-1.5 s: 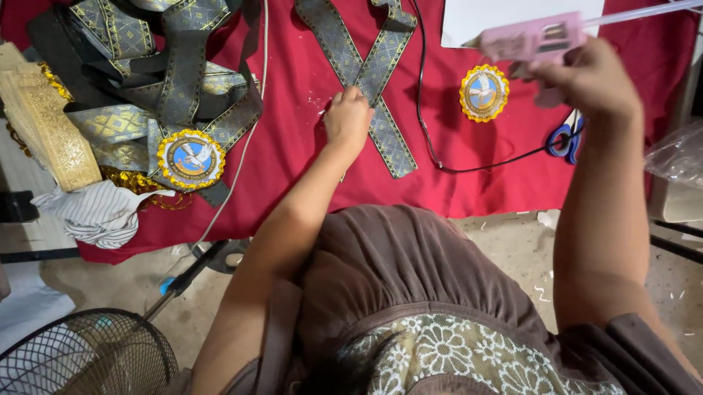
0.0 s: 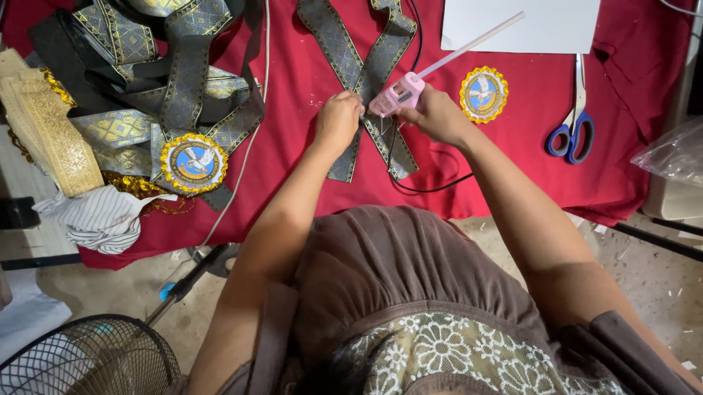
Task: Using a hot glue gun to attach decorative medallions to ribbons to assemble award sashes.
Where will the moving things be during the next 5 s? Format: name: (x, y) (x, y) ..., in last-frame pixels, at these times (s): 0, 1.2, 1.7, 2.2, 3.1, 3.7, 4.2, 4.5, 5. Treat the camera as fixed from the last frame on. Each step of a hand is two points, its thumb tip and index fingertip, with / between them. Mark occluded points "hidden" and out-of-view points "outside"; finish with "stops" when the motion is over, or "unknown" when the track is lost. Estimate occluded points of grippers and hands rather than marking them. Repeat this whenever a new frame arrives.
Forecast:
pink hot glue gun: (400, 95) (404, 88) (517, 52) (555, 8) (544, 12) stops
left hand: (361, 106)/(360, 106) (362, 106)/(361, 104) (361, 111)/(371, 87) (365, 113)/(376, 88) (366, 112)/(377, 87) (359, 130)/(365, 108) (360, 132)/(364, 110) (361, 132)/(365, 109) (353, 116)/(345, 97)
right hand: (400, 113)/(412, 98) (403, 107)/(425, 85) (513, 68)/(513, 57) (538, 27)/(547, 18) (507, 82)/(509, 74) (388, 114)/(375, 90) (418, 100)/(411, 66) (417, 98)/(409, 65) (383, 91)/(365, 67)

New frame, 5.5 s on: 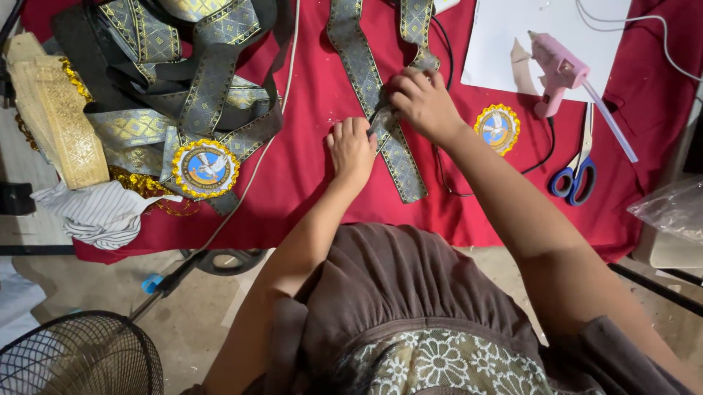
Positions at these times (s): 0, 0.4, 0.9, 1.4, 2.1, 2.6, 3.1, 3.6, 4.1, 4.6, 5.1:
pink hot glue gun: (560, 66) (560, 66) (558, 68) (555, 35) (402, 92) (398, 91) (409, 79) (407, 86) (601, 37) (582, 49) (582, 49)
left hand: (374, 137)/(365, 126) (375, 142)/(390, 118) (376, 140)/(384, 117) (389, 159)/(385, 130) stops
right hand: (398, 112)/(393, 102) (414, 115)/(411, 86) (533, 95)/(568, 81) (550, 61)/(562, 61) (412, 105)/(420, 90) (406, 105)/(417, 90) (414, 97)/(428, 77) (412, 103)/(430, 81) (573, 62)/(584, 55) (582, 103)/(599, 100) (417, 70)/(434, 63)

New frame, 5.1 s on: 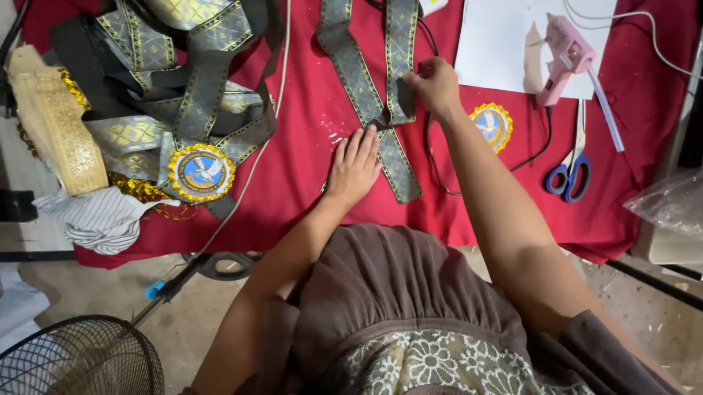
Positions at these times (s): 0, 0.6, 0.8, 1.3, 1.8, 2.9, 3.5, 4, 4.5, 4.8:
left hand: (380, 165)/(375, 138) (380, 162)/(375, 137) (381, 163)/(376, 137) (380, 162)/(375, 137) (380, 161)/(376, 136) (363, 119)/(366, 91) (373, 136)/(376, 104) (357, 155)/(348, 147) (388, 182)/(388, 166) (380, 180)/(380, 170)
right hand: (408, 71)/(425, 64) (438, 46)/(437, 44) (437, 47)/(436, 45) (384, 134)/(376, 110) (380, 130)/(379, 102) (372, 146)/(373, 112) (381, 132)/(380, 100) (381, 159)/(379, 132) (387, 142)/(387, 138) (394, 136)/(397, 134)

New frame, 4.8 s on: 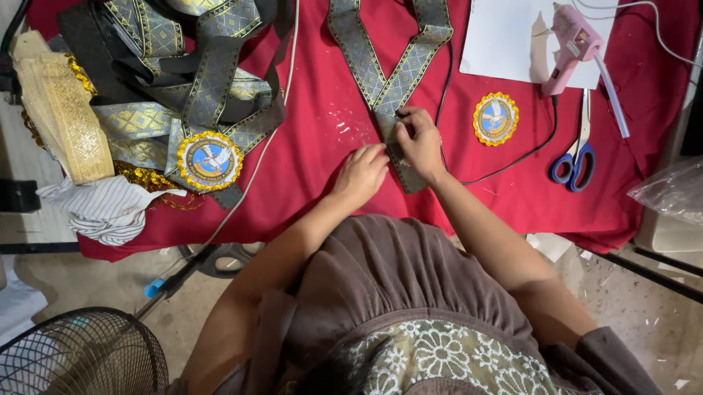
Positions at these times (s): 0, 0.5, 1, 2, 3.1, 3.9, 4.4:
pink hot glue gun: (576, 39) (576, 39) (576, 39) (576, 39) (577, 33) (534, 53) (426, 70)
gold-edged blue dove medallion: (495, 118) (495, 118) (495, 118) (494, 125) (397, 154) (390, 173) (390, 173)
left hand: (386, 169)/(386, 159) (366, 115)/(362, 109) (373, 121)/(374, 98) (359, 158)/(350, 129) (380, 139)/(374, 141) (383, 155)/(376, 149) (387, 157)/(378, 152)
right hand: (400, 125)/(403, 123) (409, 113)/(409, 112) (386, 133)/(385, 112) (491, 120)/(508, 95) (568, 57)/(569, 54) (530, 75)/(531, 75) (429, 83)/(428, 77)

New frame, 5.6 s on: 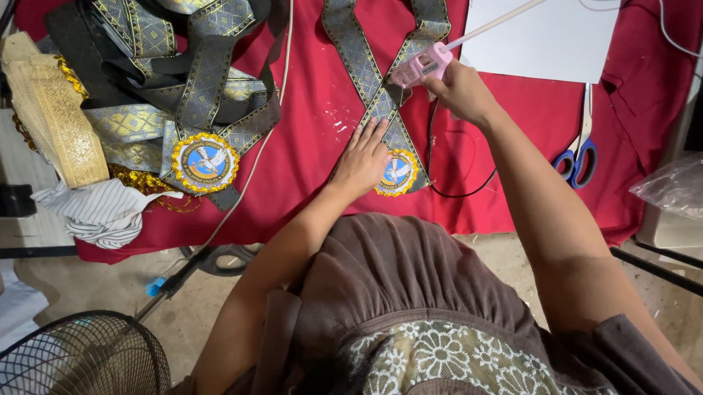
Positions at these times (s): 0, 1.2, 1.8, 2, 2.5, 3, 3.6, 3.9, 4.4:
pink hot glue gun: (423, 66) (433, 87) (422, 69) (426, 73) (432, 93) (419, 104) (406, 99) (401, 92) (395, 84)
right hand: (426, 78)/(433, 78) (436, 100)/(443, 95) (425, 81)/(429, 77) (429, 85)/(436, 83) (435, 107)/(441, 101) (424, 115)/(431, 105) (412, 112)/(421, 101) (406, 106)/(414, 93) (401, 97)/(406, 85)

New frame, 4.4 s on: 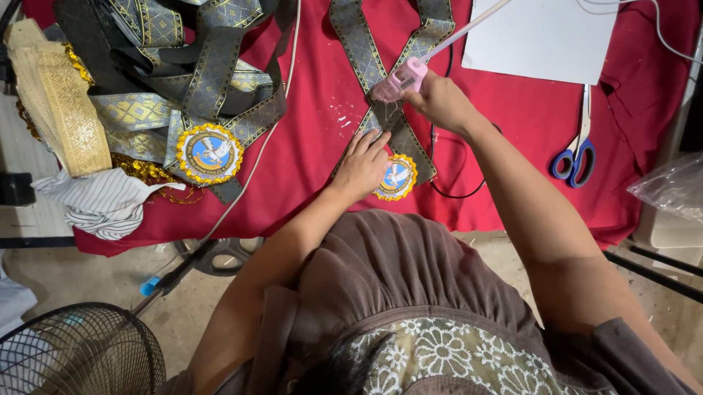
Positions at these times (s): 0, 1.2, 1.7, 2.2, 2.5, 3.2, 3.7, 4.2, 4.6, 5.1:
pink hot glue gun: (401, 81) (428, 67) (415, 69) (443, 66) (477, 65) (421, 80) (417, 80) (416, 91) (403, 75) (421, 65)
left hand: (389, 164)/(384, 152) (389, 163)/(383, 152) (390, 163)/(384, 152) (391, 164)/(385, 151) (397, 167)/(389, 161) (405, 170)/(397, 163) stops
right hand: (406, 95)/(411, 84) (429, 81)/(435, 86) (415, 86)/(423, 76) (448, 80)/(449, 81) (479, 79)/(473, 81) (425, 95)/(430, 82) (421, 97)/(430, 77) (420, 105)/(432, 82) (407, 90)/(416, 70) (424, 83)/(435, 64)

